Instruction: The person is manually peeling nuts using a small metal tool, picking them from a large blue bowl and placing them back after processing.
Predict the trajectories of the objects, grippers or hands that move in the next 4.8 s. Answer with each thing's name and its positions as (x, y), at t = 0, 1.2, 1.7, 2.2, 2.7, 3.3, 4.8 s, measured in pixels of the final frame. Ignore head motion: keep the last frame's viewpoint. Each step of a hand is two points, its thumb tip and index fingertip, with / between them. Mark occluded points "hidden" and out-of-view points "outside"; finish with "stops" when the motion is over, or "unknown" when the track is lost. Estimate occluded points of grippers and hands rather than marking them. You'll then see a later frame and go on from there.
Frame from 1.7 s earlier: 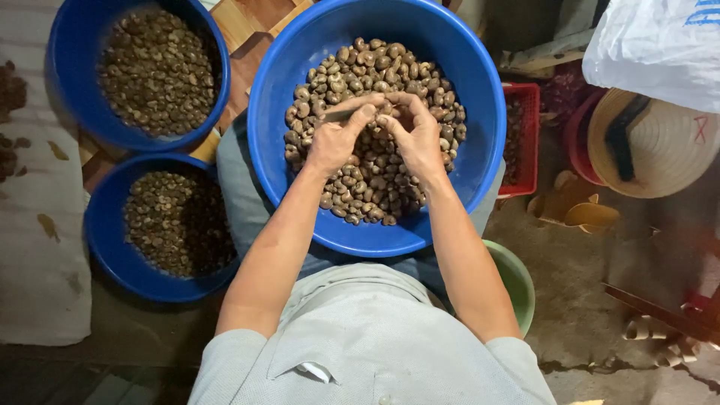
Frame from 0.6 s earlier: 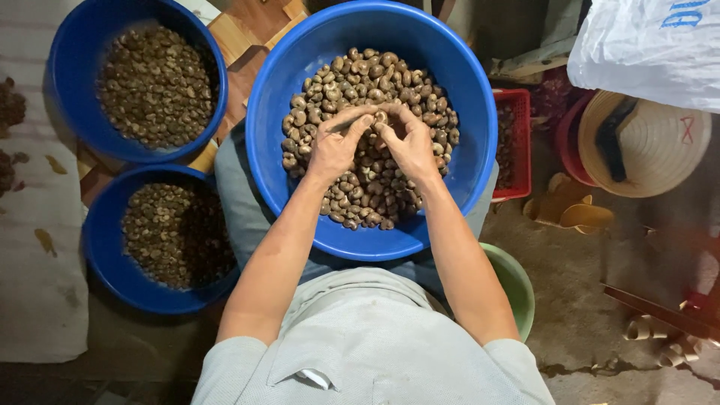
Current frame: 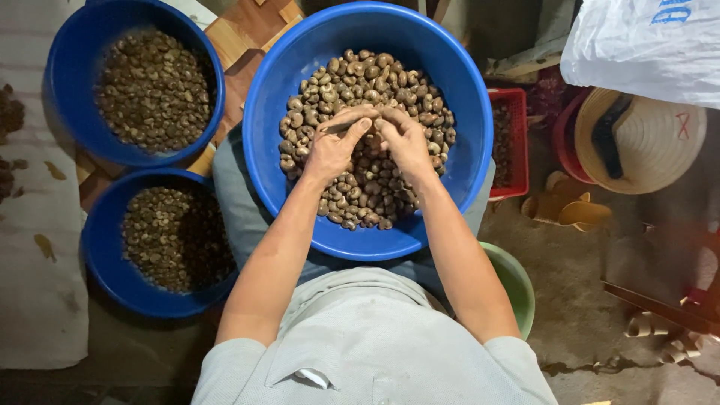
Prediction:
small metal peeling knife: (339, 127) (339, 127) (342, 124) (355, 127) (352, 122) (351, 123) (332, 122)
brown cashew nut: (377, 117) (377, 114) (431, 109) hidden hidden hidden hidden
right hand: (382, 122)/(377, 114) (387, 117)/(376, 104) (434, 113)/(431, 96) (482, 260)/(484, 262) (483, 162)/(487, 148) (384, 135)/(388, 127) (376, 121)/(378, 105)

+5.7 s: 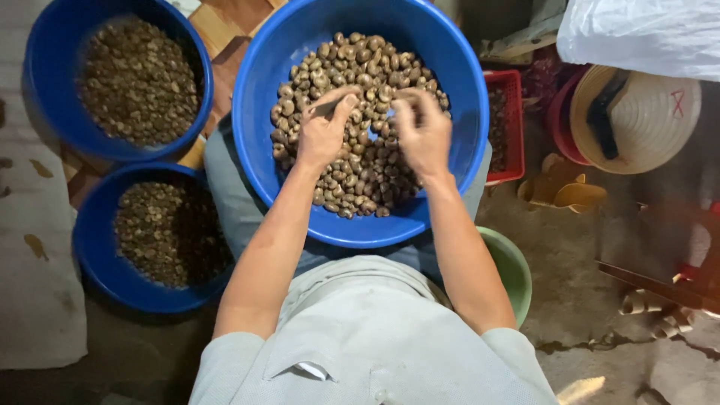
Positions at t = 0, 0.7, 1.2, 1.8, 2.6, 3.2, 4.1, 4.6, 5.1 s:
small metal peeling knife: (326, 109) (350, 117) (346, 115) (332, 114) stops
left hand: (352, 96)/(358, 91) (369, 112)/(369, 101) (359, 111)/(357, 99) (354, 104)/(365, 96) (364, 113)/(370, 105) (361, 113)/(369, 102) (369, 116)/(377, 107) (362, 113)/(368, 100) (365, 114)/(370, 100)
right hand: (399, 102)/(397, 92) (509, 238)/(515, 238) (403, 132)/(394, 116) (383, 111)/(388, 102) (370, 121)/(373, 98) (375, 115)/(378, 95) (373, 116)/(378, 95) (375, 118)/(378, 94) (379, 113)/(375, 90)

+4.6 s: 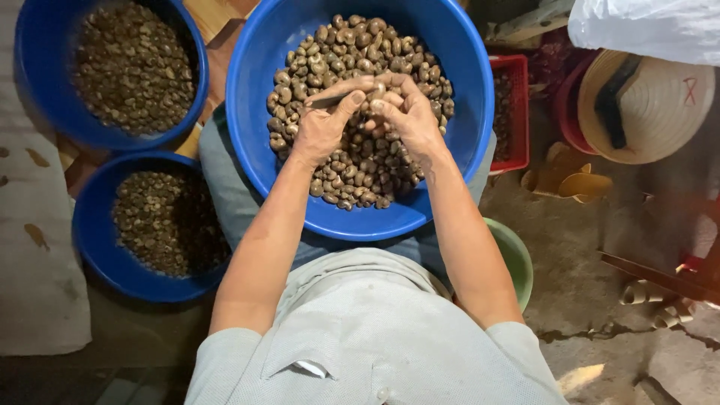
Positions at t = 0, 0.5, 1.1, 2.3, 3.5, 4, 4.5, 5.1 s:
small metal peeling knife: (327, 102) (330, 103) (329, 102) (335, 100) (348, 106) (344, 103) (321, 104) (315, 105)
left hand: (361, 98)/(368, 85) (365, 99)/(370, 84) (362, 96)/(368, 84) (358, 92)/(360, 81) (361, 97)/(363, 90) (359, 91)/(364, 87) (350, 90)/(360, 80) (346, 91)/(356, 79)
right hand: (375, 104)/(379, 78) (380, 99)/(376, 74) (376, 101)/(373, 79) (495, 130)/(507, 113) (426, 127)/(419, 106) (397, 128)/(401, 115) (371, 88)/(371, 81) (368, 90)/(367, 82)

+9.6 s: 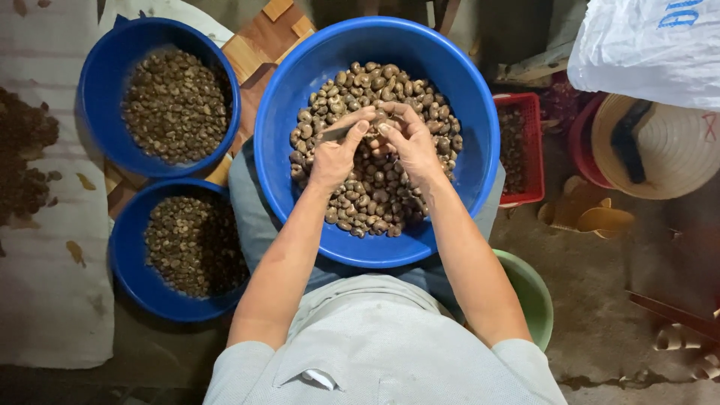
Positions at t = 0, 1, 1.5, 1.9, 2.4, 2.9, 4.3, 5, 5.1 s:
small metal peeling knife: (335, 133) (357, 129) (348, 129) (337, 127) stops
right hand: (383, 126)/(385, 105) (518, 261)/(529, 257) (404, 143)/(393, 121) (381, 130)/(382, 116) (383, 141)/(379, 115) (377, 139)/(376, 115) (379, 130)/(377, 116) (380, 124)/(382, 114) (384, 123)/(385, 116)

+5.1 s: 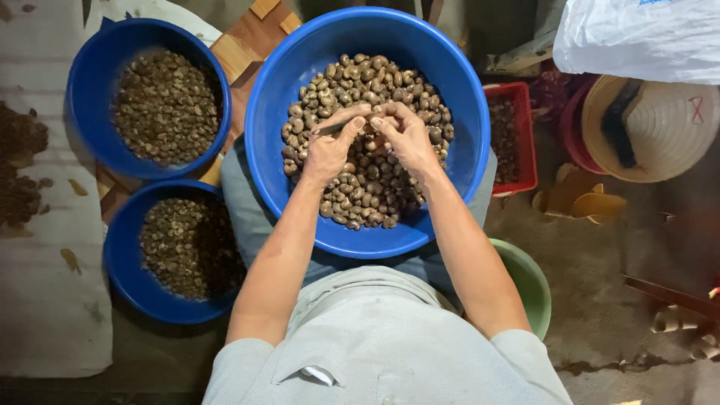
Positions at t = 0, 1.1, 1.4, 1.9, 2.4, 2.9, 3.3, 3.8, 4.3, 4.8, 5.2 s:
small metal peeling knife: (331, 129) (340, 121) (342, 121) (342, 120) (337, 124) stops
right hand: (378, 119)/(379, 112) (525, 193)/(540, 188) (511, 255)/(522, 261) (398, 142)/(387, 125) (375, 120)/(375, 113) (381, 119)/(377, 98) (376, 122)/(376, 102) (379, 123)/(378, 106) (383, 117)/(379, 101) stops

